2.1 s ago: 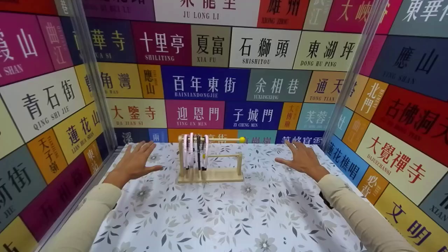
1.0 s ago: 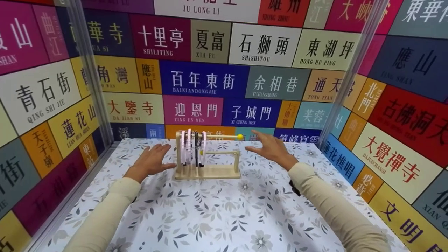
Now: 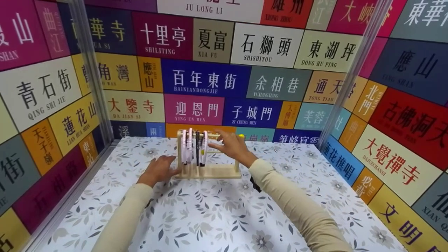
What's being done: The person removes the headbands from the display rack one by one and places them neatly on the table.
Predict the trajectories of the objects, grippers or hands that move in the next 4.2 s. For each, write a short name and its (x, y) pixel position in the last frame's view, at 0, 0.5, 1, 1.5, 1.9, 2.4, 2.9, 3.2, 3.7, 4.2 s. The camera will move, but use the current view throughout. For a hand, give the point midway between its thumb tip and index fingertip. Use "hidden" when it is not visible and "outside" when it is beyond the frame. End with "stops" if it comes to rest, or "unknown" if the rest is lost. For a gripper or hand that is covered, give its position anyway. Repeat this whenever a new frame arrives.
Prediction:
pale pink toothed headband: (205, 147) (205, 147) (205, 146) (206, 146) (206, 145) (207, 142) (207, 140) (209, 136) (216, 130) (236, 126)
left hand: (183, 160) (186, 162) (186, 167) (186, 168) stops
right hand: (215, 136) (210, 145) (209, 150) (213, 149) (215, 148) (218, 144) (219, 141) (220, 138) (227, 132) (249, 130)

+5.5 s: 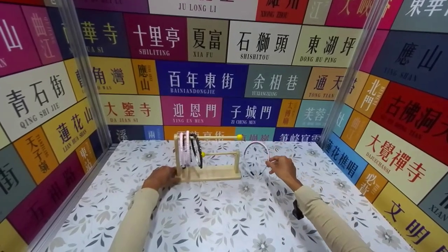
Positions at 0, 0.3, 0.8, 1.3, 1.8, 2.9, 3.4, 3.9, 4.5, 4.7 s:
pale pink toothed headband: (256, 157) (256, 162) (257, 165) (255, 167) stops
right hand: (270, 158) (270, 161) (273, 161) (273, 163) (270, 158) (233, 147) (215, 153) (203, 157) (203, 153) (205, 151)

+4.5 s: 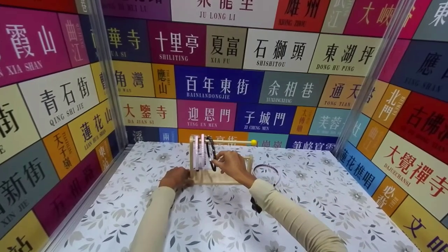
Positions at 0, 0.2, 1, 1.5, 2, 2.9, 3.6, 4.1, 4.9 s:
black toothed headband: (211, 153) (211, 151) (219, 141) (229, 139) (250, 138) (275, 141) (293, 155) (294, 166) (293, 173)
right hand: (217, 157) (220, 154) (230, 147) (241, 145) (260, 143) (286, 146) (306, 160) (305, 171) (306, 177)

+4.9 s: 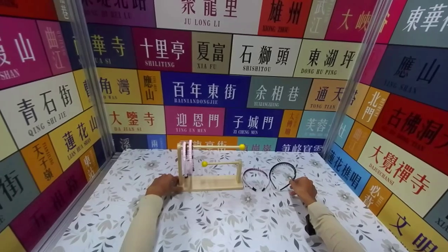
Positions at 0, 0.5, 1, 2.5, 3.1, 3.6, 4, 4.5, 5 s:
pale pink toothed headband: (190, 157) (190, 157) (190, 157) (190, 157) (190, 157) (190, 157) (191, 157) (192, 155) (197, 150)
right hand: (295, 180) (296, 183) (295, 182) (232, 161) (203, 163) (196, 165) (195, 163) (198, 160) (205, 155)

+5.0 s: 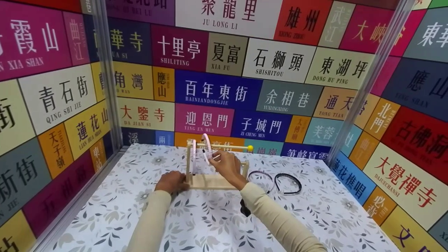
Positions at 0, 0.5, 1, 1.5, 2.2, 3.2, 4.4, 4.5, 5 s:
pale pink toothed headband: (206, 149) (213, 143) (225, 140) (238, 141) (252, 142) (267, 160) (262, 203) (262, 204) (263, 209)
right hand: (215, 154) (222, 148) (232, 145) (246, 145) (262, 145) (288, 157) (279, 188) (278, 189) (276, 193)

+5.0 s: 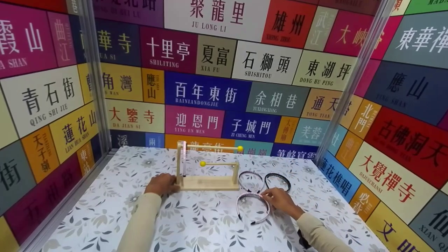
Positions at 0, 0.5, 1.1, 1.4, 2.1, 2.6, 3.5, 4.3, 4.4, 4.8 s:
pale pink toothed headband: (185, 158) (185, 158) (185, 158) (185, 158) (185, 158) (185, 158) (192, 149) (210, 142) (213, 142) (224, 141)
right hand: (266, 192) (265, 184) (241, 172) (226, 167) (197, 157) (187, 154) (198, 148) (219, 142) (222, 142) (233, 142)

